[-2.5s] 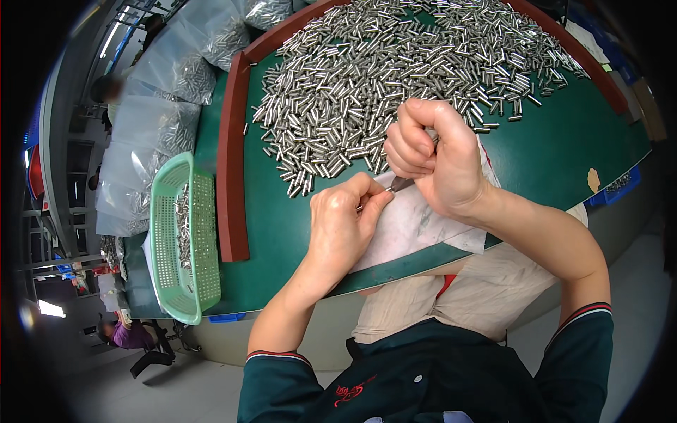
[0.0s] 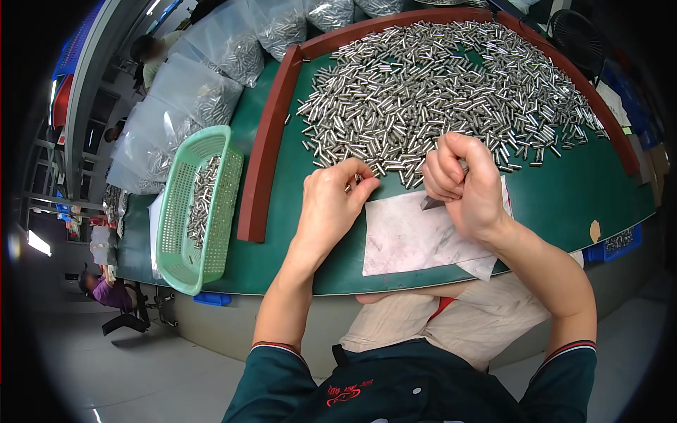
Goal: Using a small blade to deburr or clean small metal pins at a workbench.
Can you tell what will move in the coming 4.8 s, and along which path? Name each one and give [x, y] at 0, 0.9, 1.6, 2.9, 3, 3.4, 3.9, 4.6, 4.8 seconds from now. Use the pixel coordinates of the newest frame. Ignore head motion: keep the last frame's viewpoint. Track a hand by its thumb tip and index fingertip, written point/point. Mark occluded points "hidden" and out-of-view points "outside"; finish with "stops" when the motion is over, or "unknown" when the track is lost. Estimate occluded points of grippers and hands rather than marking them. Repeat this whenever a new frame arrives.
small metal pin: [359, 179] [390, 172] [381, 169] hidden hidden hidden hidden hidden hidden
small metal pin: hidden hidden hidden hidden hidden hidden [401, 192] [405, 213] [407, 211]
left hand: [369, 184]/[362, 178] [389, 177]/[389, 171] [380, 168]/[392, 167] [325, 185]/[312, 188] [327, 190]/[311, 193] [332, 192]/[327, 188] [395, 196]/[396, 190] [400, 217]/[400, 213] [404, 219]/[403, 211]

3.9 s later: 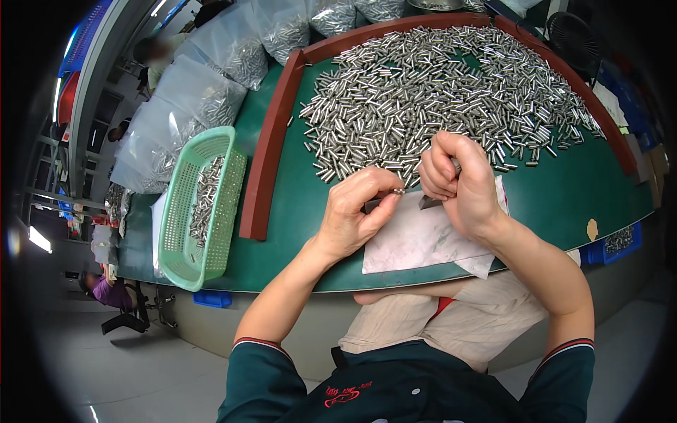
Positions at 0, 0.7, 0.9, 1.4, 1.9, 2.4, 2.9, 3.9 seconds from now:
small metal pin: [398, 191] [402, 212] stops
left hand: [393, 195]/[393, 189] [397, 215]/[397, 212] stops
right hand: [437, 136]/[453, 176] [454, 133]/[464, 177] [450, 137]/[458, 179] [447, 137]/[457, 180] [447, 145]/[459, 183] [448, 137]/[457, 181] [448, 139]/[456, 182] [441, 148]/[452, 191]

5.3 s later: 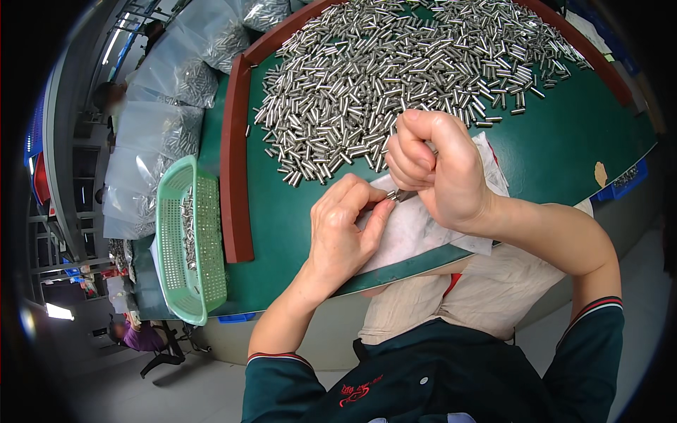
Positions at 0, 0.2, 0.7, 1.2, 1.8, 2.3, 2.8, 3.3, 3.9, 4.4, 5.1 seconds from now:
small metal pin: [390, 196] [390, 196] [389, 196] [389, 197] [389, 196] [389, 189] [360, 173] [352, 165] [340, 171] hidden hidden
left hand: [384, 204]/[376, 201] [384, 205]/[376, 202] [385, 205]/[376, 201] [386, 205]/[376, 200] [385, 206]/[377, 200] [380, 195]/[381, 186] [359, 181]/[367, 171] [348, 169]/[361, 159] [325, 162]/[358, 163] [317, 171]/[315, 171] [320, 183]/[316, 189]
right hand: [406, 114]/[431, 161] [407, 113]/[433, 160] [405, 116]/[430, 162] [403, 118]/[429, 165] [404, 123]/[431, 171] [404, 101]/[432, 147] unknown

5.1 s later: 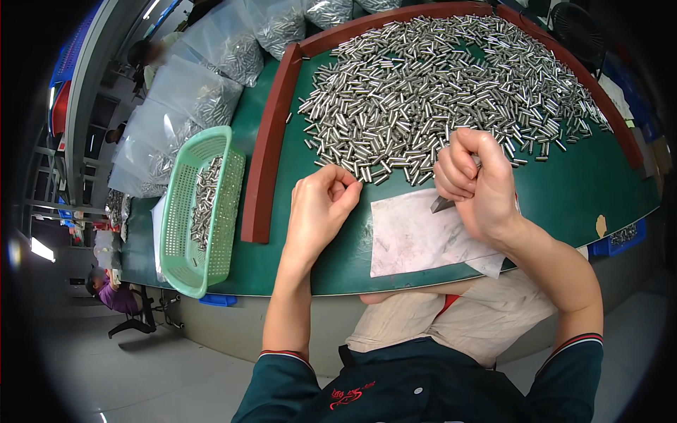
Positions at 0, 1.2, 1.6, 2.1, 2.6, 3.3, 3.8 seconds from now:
small metal pin: hidden [381, 184] [415, 219] [418, 217] [417, 216] [418, 216] [380, 189]
left hand: [355, 185]/[348, 190] [379, 187]/[389, 183] [417, 225]/[413, 214] [409, 221]/[402, 219] [409, 220]/[401, 221] [411, 221]/[402, 222] [371, 182]/[384, 181]
right hand: [457, 136]/[474, 173] [453, 141]/[471, 178] [451, 135]/[466, 176] [461, 137]/[472, 183] [454, 142]/[466, 186] [452, 150]/[463, 196] [463, 142]/[473, 189]

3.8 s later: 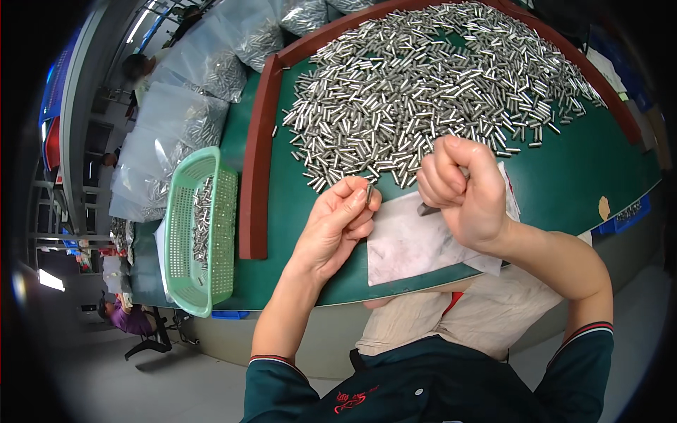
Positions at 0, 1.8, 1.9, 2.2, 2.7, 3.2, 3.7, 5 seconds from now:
small metal pin: hidden hidden hidden hidden [369, 185] [373, 187] [407, 219] [406, 219]
left hand: [359, 188]/[372, 185] [348, 190]/[352, 180] [353, 194]/[354, 187] [361, 190]/[361, 182] [367, 193]/[367, 185] [374, 197]/[374, 189] [401, 224]/[397, 220] [404, 224]/[397, 222]
right hand: [447, 137]/[462, 186] [442, 138]/[461, 175] [441, 139]/[460, 176] [440, 137]/[459, 174] [438, 134]/[458, 172] [438, 136]/[459, 175] [441, 135]/[460, 183] unknown

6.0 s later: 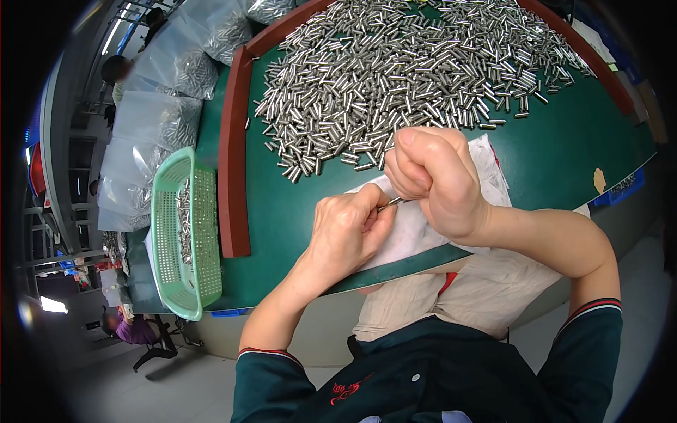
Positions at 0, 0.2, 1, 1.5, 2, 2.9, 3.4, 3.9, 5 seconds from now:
small metal pin: [388, 204] [387, 202] [391, 197] [393, 196] [393, 197] [357, 162] [371, 162] [354, 157] hidden
left hand: [386, 208]/[378, 209] [382, 211]/[377, 210] [386, 204]/[384, 197] [388, 206]/[386, 199] [388, 205]/[383, 207] [345, 159]/[366, 156] [371, 171]/[381, 158] [341, 151]/[370, 148] [372, 176]/[361, 169]
right hand: [406, 140]/[428, 180] [416, 120]/[441, 167] [420, 107]/[440, 156] [413, 115]/[437, 164] [402, 131]/[427, 175] [410, 115]/[435, 163] [413, 112]/[438, 160] unknown

